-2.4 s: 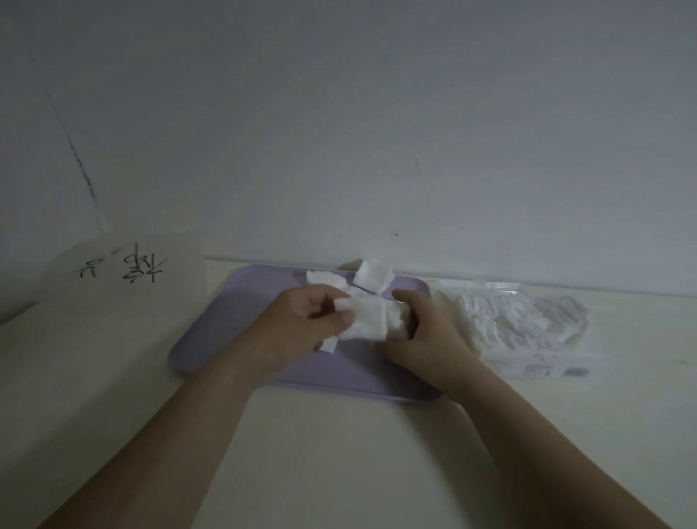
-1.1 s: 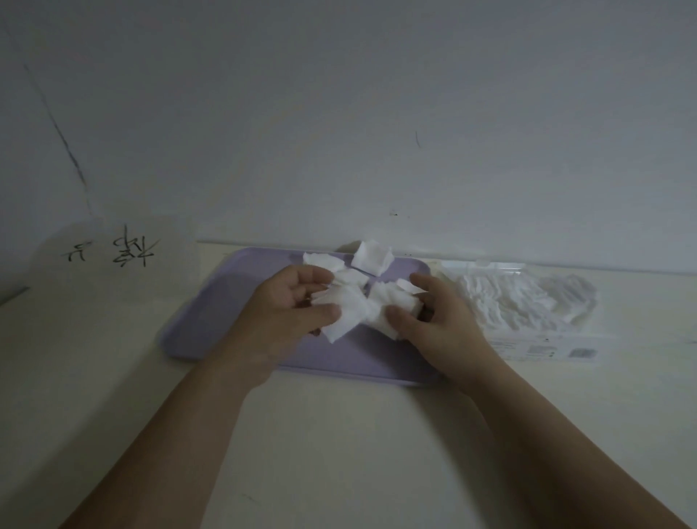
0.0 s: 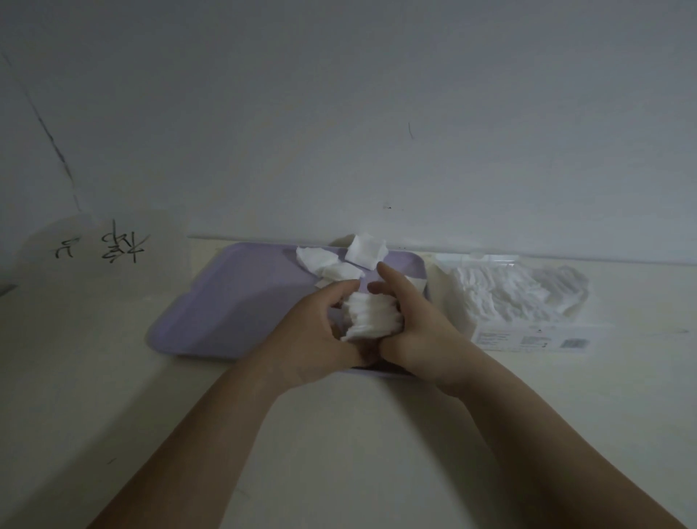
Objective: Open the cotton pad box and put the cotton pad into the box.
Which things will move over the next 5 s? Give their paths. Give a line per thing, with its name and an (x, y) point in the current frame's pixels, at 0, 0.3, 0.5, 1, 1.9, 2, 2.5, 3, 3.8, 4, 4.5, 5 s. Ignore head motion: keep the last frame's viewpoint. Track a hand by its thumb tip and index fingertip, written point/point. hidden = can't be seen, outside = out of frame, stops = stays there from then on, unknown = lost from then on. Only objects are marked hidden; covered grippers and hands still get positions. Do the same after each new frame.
stack of white cotton pads: (371, 316) (366, 319) (364, 319) (403, 285) (581, 278) (577, 276) hidden hidden hidden hidden hidden hidden
stack of white cotton pads: (342, 261) (342, 261) (342, 261) (342, 261) (342, 261) (342, 261) (342, 261) (342, 261) (342, 261) (342, 261) (345, 265) (329, 280)
cotton pad box: (515, 304) (515, 304) (515, 304) (515, 304) (517, 297) (518, 296) (521, 299) (535, 307) (522, 302) stops
left hand: (383, 353)/(363, 280) (392, 334)/(390, 282) (372, 356)/(378, 288) (401, 308)/(398, 254) (564, 339)/(572, 332) (572, 340)/(574, 335) (563, 332)/(572, 318) (557, 324)/(546, 305) (484, 305)/(491, 266) (387, 301)/(406, 288) (335, 273)/(341, 256) (295, 282)/(320, 267)
right hand: (383, 352)/(378, 272) (371, 355)/(375, 263) (377, 355)/(374, 263) (399, 297)/(396, 288) (584, 299)/(596, 293) (591, 290)/(594, 288) (551, 313)/(582, 308) (577, 305)/(603, 312) (511, 266)/(512, 273) (417, 263)/(410, 245) (348, 272)/(356, 252) (370, 258)/(371, 265)

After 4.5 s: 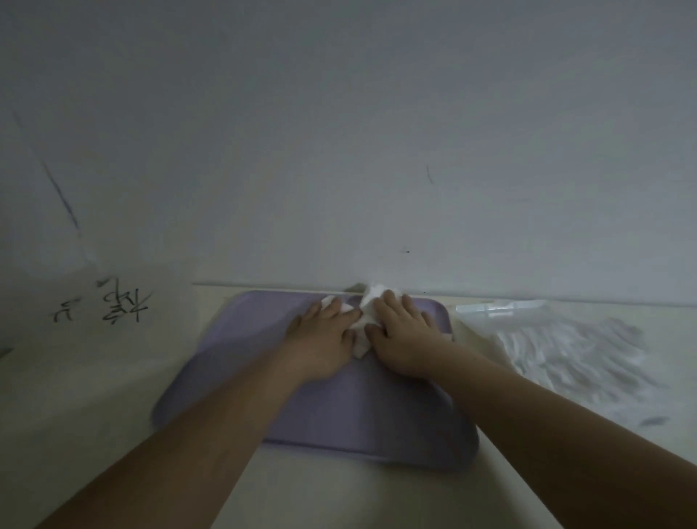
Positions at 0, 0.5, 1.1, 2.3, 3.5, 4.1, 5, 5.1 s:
stack of white cotton pads: (363, 316) (347, 338) (347, 340) (405, 350) (417, 373) (423, 378) (392, 367) (391, 360)
left hand: (352, 327)/(358, 305) (310, 344)/(337, 324) (346, 348)/(328, 337) (379, 350)/(384, 332) (411, 374)/(406, 368) (410, 373)/(415, 369) (363, 369)/(357, 344) (350, 354)/(353, 336)
right hand: (367, 325)/(374, 300) (391, 311)/(392, 317) (377, 306)/(367, 283) (425, 389)/(405, 338) (446, 337)/(401, 347) (410, 363)/(386, 361) (425, 378)/(416, 355) (423, 376)/(417, 353)

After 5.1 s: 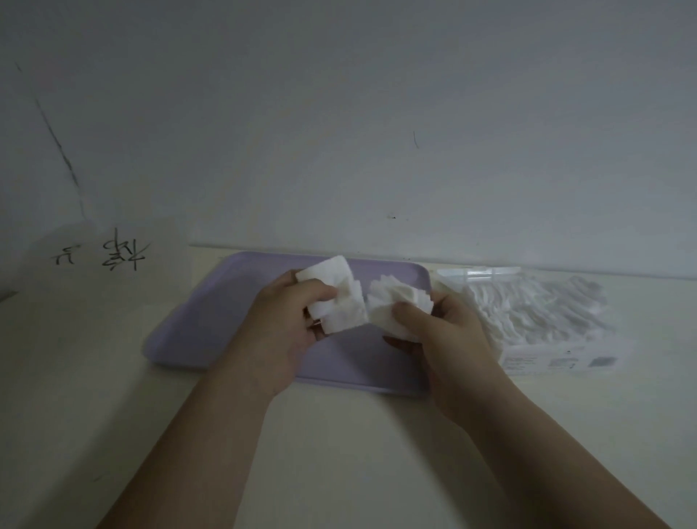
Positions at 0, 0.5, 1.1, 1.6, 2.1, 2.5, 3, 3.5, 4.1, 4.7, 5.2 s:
stack of white cotton pads: (368, 301) (368, 310) (375, 298) (379, 315) (382, 313) (440, 277) (430, 282) (407, 297) (402, 286) (430, 279) (660, 251)
white cotton pad: hidden hidden hidden hidden hidden (407, 314) (387, 323) (399, 302) hidden hidden hidden
cotton pad box: (534, 320) (534, 320) (534, 320) (534, 320) (534, 320) (534, 320) (534, 320) (534, 320) (534, 320) (534, 320) (519, 333)
left hand: (331, 294)/(334, 280) (364, 309)/(360, 297) (347, 292)/(350, 276) (365, 344)/(365, 290) (377, 318)/(367, 282) (395, 311)/(391, 301) (392, 313)/(382, 303) (393, 298)/(403, 283) (392, 303)/(375, 243) (438, 308)/(437, 255) (598, 306)/(591, 269)
right hand: (396, 314)/(394, 299) (385, 325)/(375, 310) (391, 319)/(389, 301) (397, 330)/(382, 307) (375, 308)/(375, 299) (450, 281)/(456, 251) (436, 279)/(459, 249) (404, 304)/(401, 287) (396, 312)/(408, 271) (414, 295)/(429, 265) (657, 245)/(655, 269)

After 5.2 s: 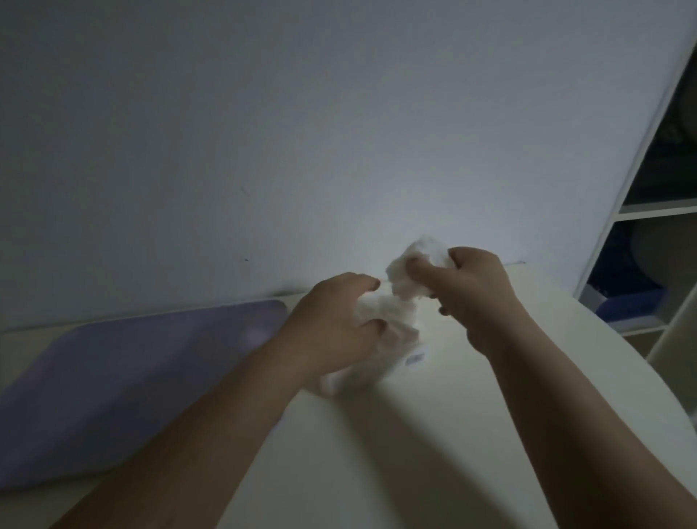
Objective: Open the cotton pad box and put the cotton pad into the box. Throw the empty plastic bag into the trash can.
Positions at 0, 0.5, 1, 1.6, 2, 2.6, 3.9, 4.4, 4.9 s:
stack of white cotton pads: (419, 267) (435, 287) (404, 305) (398, 305) (396, 304) hidden hidden hidden hidden
cotton pad box: (370, 344) (364, 346) (359, 343) (362, 337) (361, 336) (354, 338) (361, 328) (361, 312) (365, 321)
left hand: (387, 319)/(385, 287) (414, 333)/(424, 341) (401, 351)/(409, 334) (401, 350)/(399, 336) (390, 345)/(399, 341) (321, 316)/(295, 307) (339, 355)/(348, 328) (329, 352)/(341, 305) (102, 381)/(99, 360)
right hand: (414, 264)/(422, 281) (429, 296)/(440, 307) (418, 315)/(426, 311) (412, 320)/(435, 327) (415, 320)/(419, 324) (360, 308)/(376, 306) (418, 311)/(406, 328) (357, 336)/(356, 308) (162, 397)/(145, 379)

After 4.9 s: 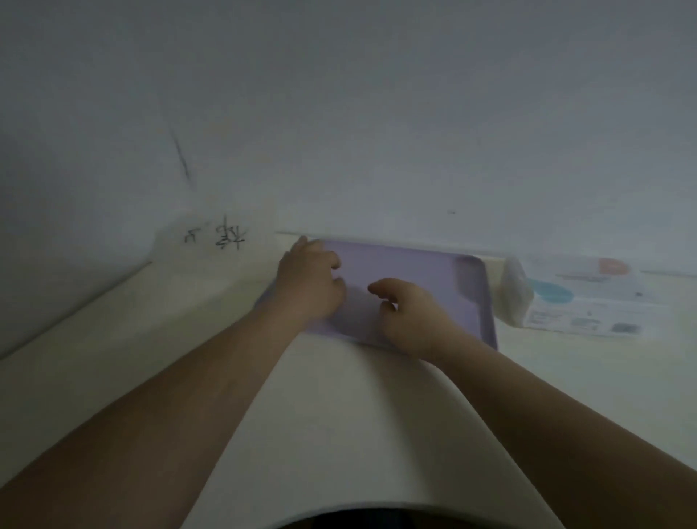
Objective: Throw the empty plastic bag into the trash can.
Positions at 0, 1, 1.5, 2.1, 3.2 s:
translucent plastic bag with black writing: (216, 240) (195, 268) (351, 232) outside outside
left hand: (342, 281)/(335, 265) (239, 297)/(245, 293) (380, 176)/(384, 178) outside outside
right hand: (388, 304)/(371, 288) (337, 300)/(322, 299) (357, 240)/(395, 182) outside outside

